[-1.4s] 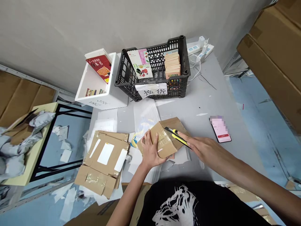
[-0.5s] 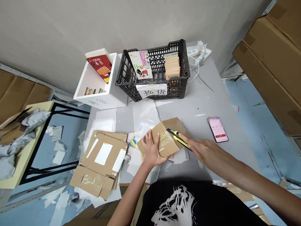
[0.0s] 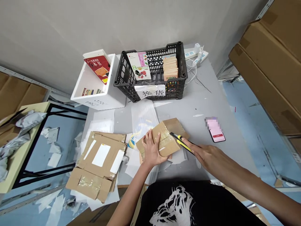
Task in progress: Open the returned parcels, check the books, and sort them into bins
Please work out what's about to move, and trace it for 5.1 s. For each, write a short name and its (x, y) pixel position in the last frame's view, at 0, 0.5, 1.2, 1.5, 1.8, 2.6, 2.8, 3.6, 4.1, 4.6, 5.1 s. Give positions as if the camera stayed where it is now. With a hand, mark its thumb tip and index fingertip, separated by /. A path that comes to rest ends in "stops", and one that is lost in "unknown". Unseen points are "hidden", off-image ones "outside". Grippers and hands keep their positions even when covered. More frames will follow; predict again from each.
small cardboard box: (161, 139) (162, 140) (170, 135) (173, 134) (173, 137) (172, 136) (169, 138) (172, 141) (172, 144) (172, 141) (172, 140)
yellow and black utility knife: (182, 143) (192, 145) (213, 127) (200, 125) (197, 125) stops
left hand: (169, 153)/(160, 132) (172, 153)/(164, 132) (182, 144)/(176, 125) (186, 142)/(180, 123) (170, 136)/(167, 124) (160, 127)/(164, 122) (157, 122)/(158, 118) (169, 126)/(167, 127) (166, 128)/(169, 119) (149, 144)/(153, 143) (150, 141)/(147, 136)
right hand: (196, 152)/(182, 140) (203, 155)/(190, 141) (208, 134)/(201, 122) (196, 132)/(193, 125) (192, 128)/(193, 123) (185, 132)/(189, 126) (186, 135)/(189, 125) (192, 148)/(194, 146) (181, 148)/(182, 147) (191, 136)/(193, 135) (185, 123)/(184, 119)

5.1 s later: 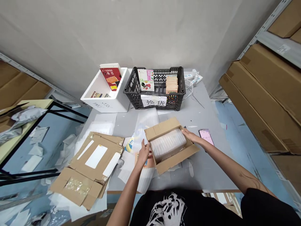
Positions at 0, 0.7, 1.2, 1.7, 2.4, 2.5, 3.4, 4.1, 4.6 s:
small cardboard box: (168, 145) (151, 124) (144, 123) (135, 112) (170, 145) (175, 149) (162, 149) (158, 146) (154, 144)
foam-wrapped colorful books: (168, 144) (152, 134) (155, 131) (157, 129) stops
left hand: (149, 143)/(146, 139) (131, 136)/(130, 127) (127, 137)/(128, 133) (119, 128)/(115, 123) (145, 165)/(149, 168) (150, 168)/(156, 171) (143, 165)/(137, 154) (164, 162)/(169, 139) (156, 157)/(158, 137)
right hand: (181, 130)/(180, 128) (170, 126)/(166, 122) (162, 117)/(158, 118) (160, 107)/(156, 104) (192, 150)/(189, 151) (197, 154)/(194, 155) (186, 152)/(185, 148) (188, 142)/(188, 136) (189, 138)/(189, 134)

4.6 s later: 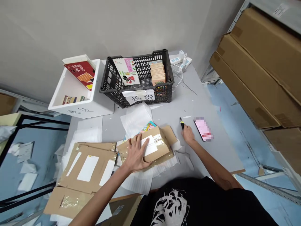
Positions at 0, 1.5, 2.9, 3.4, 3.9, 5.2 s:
small cardboard box: (147, 148) (135, 155) (138, 154) (140, 153) (153, 148) (157, 147)
yellow and black utility knife: (182, 125) (146, 145) (166, 158) (164, 150) (146, 138) (155, 140)
left hand: (151, 161)/(150, 139) (140, 169)/(129, 149) (144, 167)/(134, 149) (133, 149)/(128, 139) (149, 151)/(140, 141) (152, 148)/(145, 139)
right hand: (185, 131)/(184, 126) (153, 144)/(147, 142) (175, 159)/(166, 150) (165, 152)/(164, 139) (154, 143)/(148, 133) (165, 148)/(155, 137)

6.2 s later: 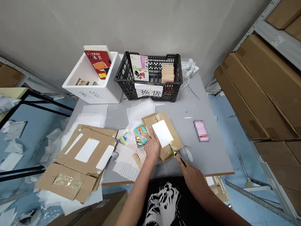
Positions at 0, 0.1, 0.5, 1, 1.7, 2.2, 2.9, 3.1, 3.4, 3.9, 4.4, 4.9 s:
small cardboard box: (163, 136) (163, 135) (167, 134) (167, 132) (164, 124) (161, 121) (161, 122) (161, 124) (161, 124) (163, 125) (166, 127) (165, 125)
yellow and black utility knife: (179, 158) (181, 157) (202, 145) (191, 141) (194, 127) (176, 123) (176, 124) (176, 128) (179, 130) (182, 135) (191, 141) (206, 132)
left hand: (156, 136)/(150, 128) (156, 135)/(150, 127) (160, 132)/(158, 127) (183, 145)/(186, 133) (163, 138)/(162, 117) (159, 139)/(154, 118) (162, 140)/(157, 118) (161, 141)/(157, 119) (163, 140)/(158, 119) (164, 141)/(161, 120) (168, 141)/(167, 121) (169, 138)/(165, 119)
right hand: (192, 171)/(178, 156) (194, 170)/(179, 155) (205, 155)/(202, 144) (193, 141)/(191, 139) (199, 131)/(195, 122) (183, 127)/(177, 118) (183, 130)/(177, 120) (186, 134)/(179, 123) (190, 138)/(181, 125) (194, 144)/(185, 130) (202, 151)/(195, 138) (211, 138)/(207, 128)

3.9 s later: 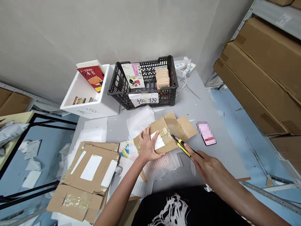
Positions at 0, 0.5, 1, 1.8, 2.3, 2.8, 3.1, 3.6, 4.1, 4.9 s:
small cardboard box: (162, 136) (166, 137) (165, 136) (151, 148) (150, 152) (150, 151) (149, 153) stops
yellow and black utility knife: (183, 148) (195, 155) (213, 142) (185, 130) (186, 136) stops
left hand: (165, 154)/(159, 131) (170, 153)/(166, 132) (170, 150)/(163, 130) (161, 151)/(155, 136) (154, 147)/(150, 134) (148, 142)/(152, 133) (147, 141)/(151, 134) (144, 143)/(147, 134) (146, 144)/(147, 134) (142, 140)/(141, 133)
right hand: (197, 160)/(185, 145) (207, 168)/(197, 152) (216, 150)/(211, 137) (181, 135)/(184, 132) (163, 147)/(169, 139) (163, 146)/(169, 139) (164, 145)/(170, 138) (162, 145)/(166, 134) (161, 134)/(161, 137) (164, 137)/(163, 141)

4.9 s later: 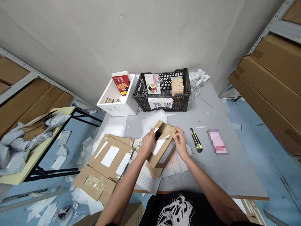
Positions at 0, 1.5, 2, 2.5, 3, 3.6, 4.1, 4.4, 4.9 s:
small cardboard box: (160, 148) (165, 151) (166, 150) (163, 149) (150, 136) (145, 128) (149, 132) (150, 135) (156, 142)
left hand: (156, 136)/(155, 130) (152, 145)/(154, 145) (146, 153)/(146, 150) (153, 139)/(154, 128) (130, 134)/(135, 122) (141, 151)/(140, 141) (146, 130)/(140, 118) (147, 131)/(139, 120) (134, 130)/(130, 135)
right hand: (175, 134)/(174, 138) (173, 143)/(174, 131) (178, 134)/(177, 135) (175, 136)/(172, 137) (168, 132)/(168, 131) (164, 134)/(163, 134) (161, 134)/(157, 132) (160, 132)/(156, 129) (162, 129)/(173, 116)

